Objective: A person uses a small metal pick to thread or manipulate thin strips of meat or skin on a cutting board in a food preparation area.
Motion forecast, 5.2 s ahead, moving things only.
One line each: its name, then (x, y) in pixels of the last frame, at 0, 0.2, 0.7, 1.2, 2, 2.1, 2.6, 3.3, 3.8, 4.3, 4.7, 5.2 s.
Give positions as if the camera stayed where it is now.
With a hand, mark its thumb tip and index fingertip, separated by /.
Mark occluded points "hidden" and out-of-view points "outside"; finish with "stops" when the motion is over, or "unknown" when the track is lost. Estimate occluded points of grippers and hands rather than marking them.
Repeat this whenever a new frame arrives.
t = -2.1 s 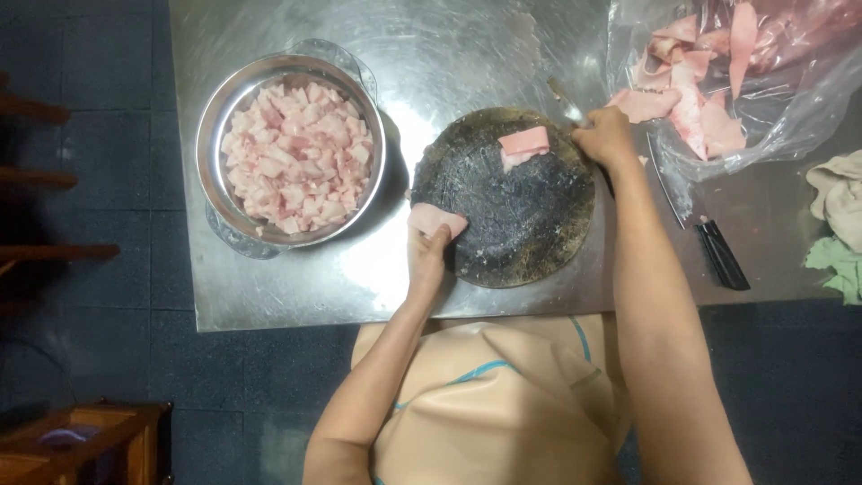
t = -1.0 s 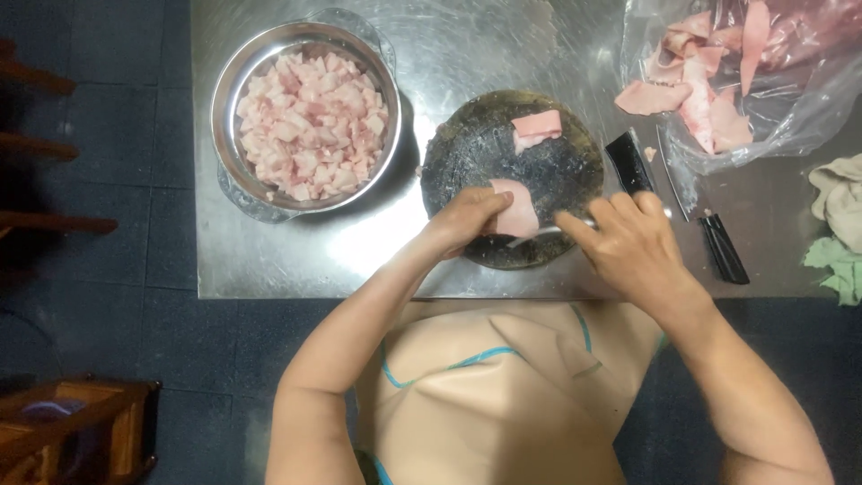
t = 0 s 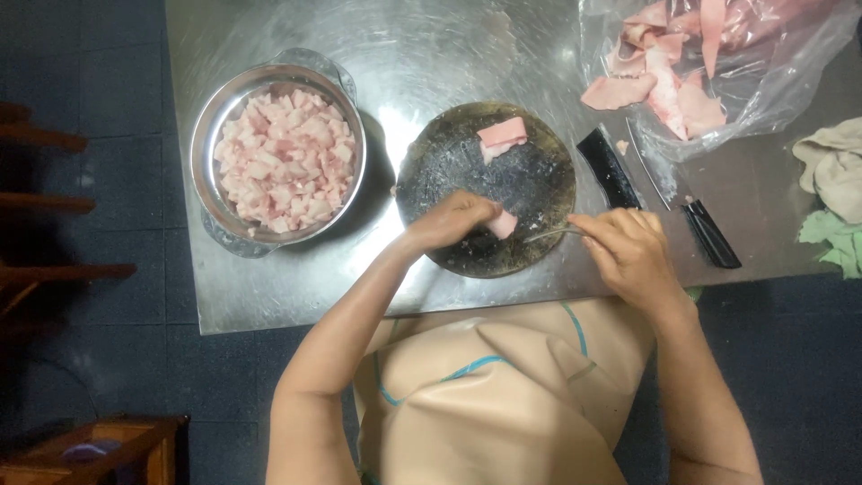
slim metal razor-like tool: (579, 229) (564, 213) (607, 226) (561, 204) (562, 235) (565, 233) (574, 241) (570, 220) (536, 228) (527, 240) (522, 261) (530, 268)
small pork skin piece: (500, 222) (510, 236) (493, 207) (491, 224) (508, 225) (510, 223) (507, 224) (489, 185) (480, 183) stops
left hand: (493, 210)/(496, 226) (512, 223)/(519, 243) (500, 199)/(502, 191) (499, 226)/(491, 212) (507, 215)/(512, 215) (508, 217)/(513, 220) (502, 222)/(506, 233) (492, 190)/(497, 176) (525, 206)/(522, 195) (509, 200)/(505, 191) (425, 142)/(425, 139) (418, 129)/(415, 126)
right hand: (585, 237)/(571, 221) (553, 222)/(539, 211) (597, 234)/(590, 212) (525, 222)/(533, 195) (557, 240)/(549, 230) (553, 235)/(546, 226) (563, 243)/(545, 233) (575, 229)/(570, 203) (539, 234)/(533, 212) (529, 247)/(524, 226) (527, 265)/(522, 246) (530, 274)/(527, 255)

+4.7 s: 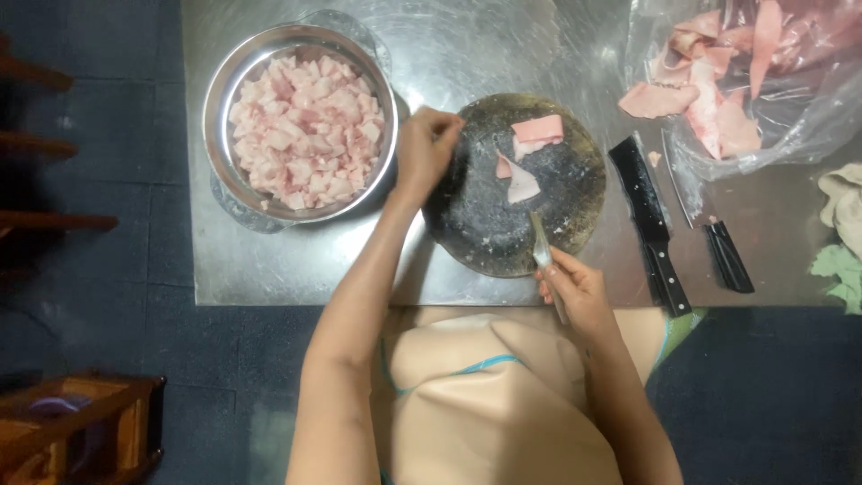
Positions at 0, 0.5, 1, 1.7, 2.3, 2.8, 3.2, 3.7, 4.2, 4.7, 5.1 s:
slim metal razor-like tool: (544, 263) (550, 271) (593, 244) (673, 103) (598, 193) (629, 238) (637, 257) (636, 270) (630, 251) (616, 244) (612, 251)
broad pink pork skin piece: (656, 101) (656, 101) (656, 101) (674, 97) (557, 248) (542, 272) (558, 275) (546, 264) (547, 264) (544, 256) (537, 251)
left hand: (460, 129)/(461, 126) (444, 112)/(441, 108) (465, 132)/(465, 124) (488, 178)/(499, 158) (569, 225)/(552, 246) (560, 234)/(538, 253) (546, 253)/(533, 265) (539, 239)/(527, 251) (541, 229)/(548, 239) (546, 232)/(553, 230) (540, 229)/(547, 232)
right hand: (549, 268)/(545, 248) (550, 277)/(548, 258) (587, 250)/(584, 241) (669, 126)/(675, 115) (586, 221)/(587, 190) (630, 241)/(584, 238) (641, 266)/(587, 247) (631, 274)/(593, 263) (608, 257)/(589, 248) (586, 247)/(569, 239) (586, 256)/(570, 248)

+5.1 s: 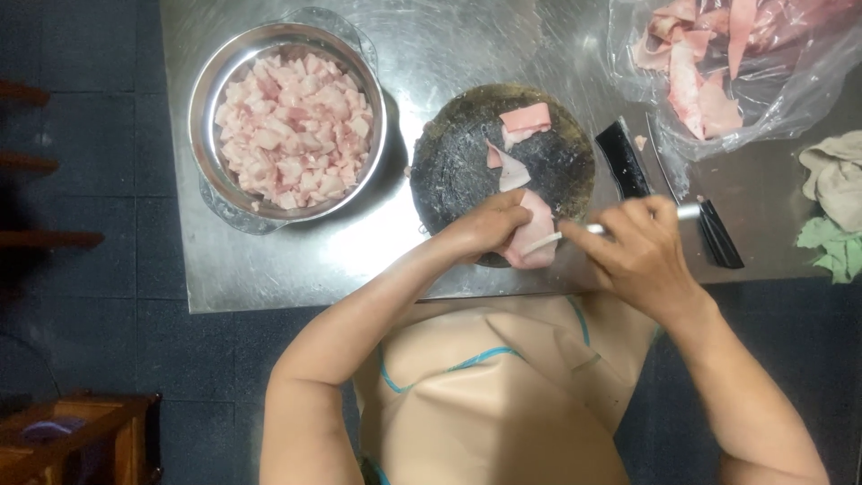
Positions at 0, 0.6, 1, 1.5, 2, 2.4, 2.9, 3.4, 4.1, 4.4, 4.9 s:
slim metal razor-like tool: (606, 226) (621, 224) (620, 206) (614, 219) (614, 221) (600, 227) (595, 241) (611, 209) (607, 226) (606, 233) (629, 233)
broad pink pork skin piece: (532, 232) (540, 214) (542, 219) (541, 214) (531, 217) (536, 223) (532, 212) (540, 220) (533, 239) (526, 249) (512, 244)
left hand: (534, 212)/(541, 216) (528, 196)/(536, 185) (536, 196)/(543, 188) (537, 192)/(546, 184) (533, 195)/(540, 198) (537, 192)/(540, 204) (533, 177)/(537, 189) (542, 201)/(544, 215) (522, 261)/(540, 255) (507, 261)/(516, 259) (498, 256)/(506, 255)
right hand: (580, 233)/(564, 227) (605, 223)/(588, 217) (599, 206)/(582, 196) (592, 218)/(578, 209) (595, 219)/(579, 213) (577, 225)/(566, 217) (575, 243)/(559, 235) (583, 211)/(571, 209) (567, 243)/(557, 245) (560, 258)/(561, 260) (581, 258)/(578, 260)

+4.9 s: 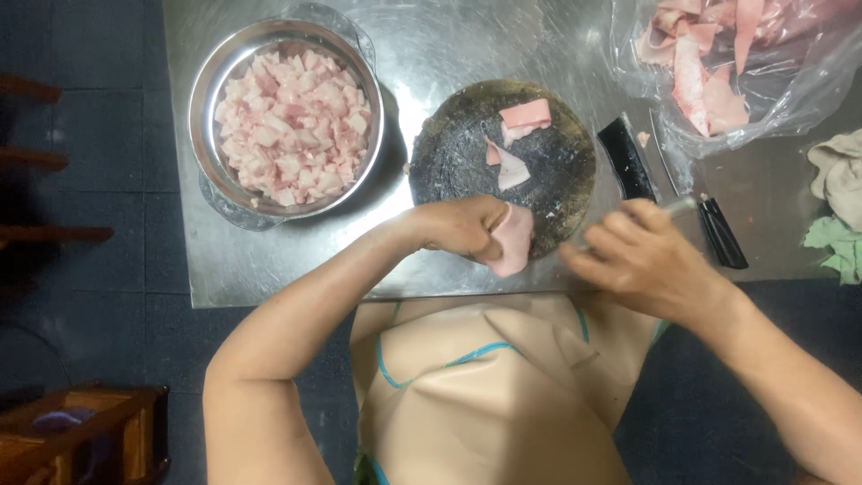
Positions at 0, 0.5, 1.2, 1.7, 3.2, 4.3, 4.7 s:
slim metal razor-like tool: (626, 229) (563, 247) (575, 230) (585, 222) (584, 223) (591, 222) (596, 211)
broad pink pork skin piece: (510, 240) (503, 286) (526, 204) (517, 219) (520, 214) (518, 204) (525, 204)
left hand: (496, 252)/(504, 251) (501, 291)/(509, 291) (517, 170)/(554, 195) (519, 189)/(515, 202) (528, 183)/(523, 208) (537, 193)/(534, 209) (527, 215)/(516, 214)
right hand: (578, 254)/(576, 256) (539, 287)/(533, 277) (537, 235)/(537, 207) (576, 227)/(554, 216) (565, 226)/(545, 219) (572, 223)/(554, 221) (572, 215)/(555, 213)

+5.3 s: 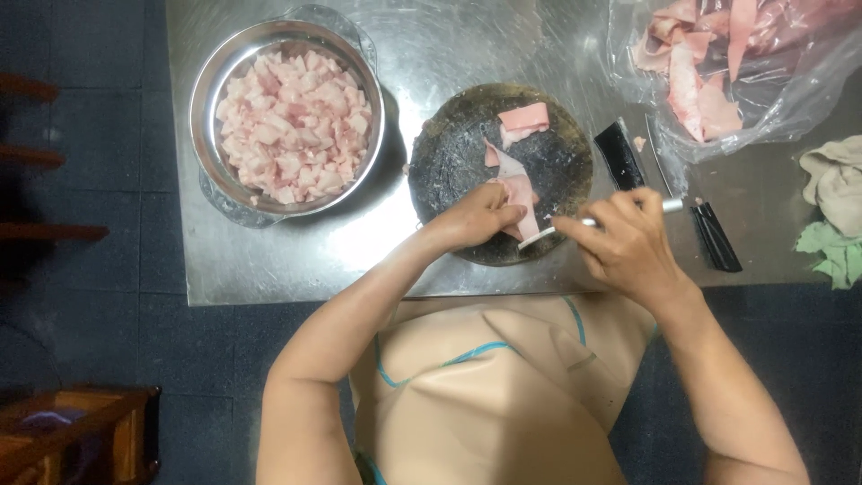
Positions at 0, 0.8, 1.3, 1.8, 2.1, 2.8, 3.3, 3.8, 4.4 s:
slim metal razor-like tool: (595, 220) (620, 241) (720, 109) (735, 100) (617, 175) (605, 224) (551, 193) (584, 220) (584, 239)
broad pink pork skin piece: (519, 207) (479, 140) (503, 144) stops
long pale fatty pork skin strip: (684, 92) (684, 92) (684, 92) (711, 93) (571, 163) (579, 200) (481, 162) (510, 210) (523, 224)
flat pink pork skin piece: (718, 109) (718, 109) (719, 94) (728, 101) (594, 212) (569, 239) (546, 194) (544, 224) (544, 224)
left hand: (534, 218)/(517, 228) (481, 151)/(477, 142) (467, 205)/(466, 186) (472, 207)/(475, 191) (527, 217)/(522, 177) (562, 211)/(564, 185) (473, 162)/(478, 163) (503, 185)/(507, 193) (517, 201)/(518, 214)
right hand: (575, 226)/(556, 224) (596, 228)/(612, 211) (676, 123)/(732, 91) (698, 126)/(710, 112) (579, 204)/(593, 202) (576, 224)/(598, 190) (527, 213)/(549, 155) (578, 231)/(559, 212) (567, 241)/(547, 230)

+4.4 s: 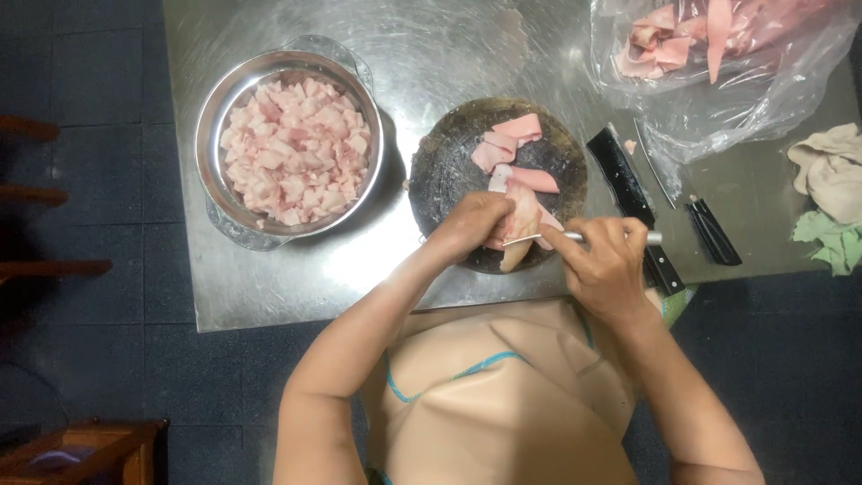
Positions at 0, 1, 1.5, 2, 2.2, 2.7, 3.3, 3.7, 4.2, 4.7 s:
slim metal razor-like tool: (579, 236) (573, 223) (576, 233) (566, 247) (580, 246) (565, 253) (596, 245) (559, 244) (565, 233) (582, 225)
long pale fatty pork skin strip: (519, 226) (517, 220) (515, 225) (513, 214) (516, 209) (506, 215) (508, 222) (522, 252) (521, 225) (525, 237)
left hand: (512, 205)/(513, 218) (517, 199)/(526, 193) (514, 208)/(518, 211) (508, 201)/(511, 214) (523, 203)/(520, 199) (513, 202)/(508, 204) (511, 231)/(509, 223) (506, 258)/(521, 246) (528, 201)/(546, 207) (534, 205)/(534, 225)
right hand: (563, 239)/(543, 230) (561, 225)/(544, 214) (561, 234)/(542, 224) (550, 251)/(531, 243) (572, 247)/(543, 239) (554, 254)/(533, 252) (573, 256)/(569, 228) (551, 261)/(551, 257) (543, 250)/(545, 247) (564, 229)/(547, 222)

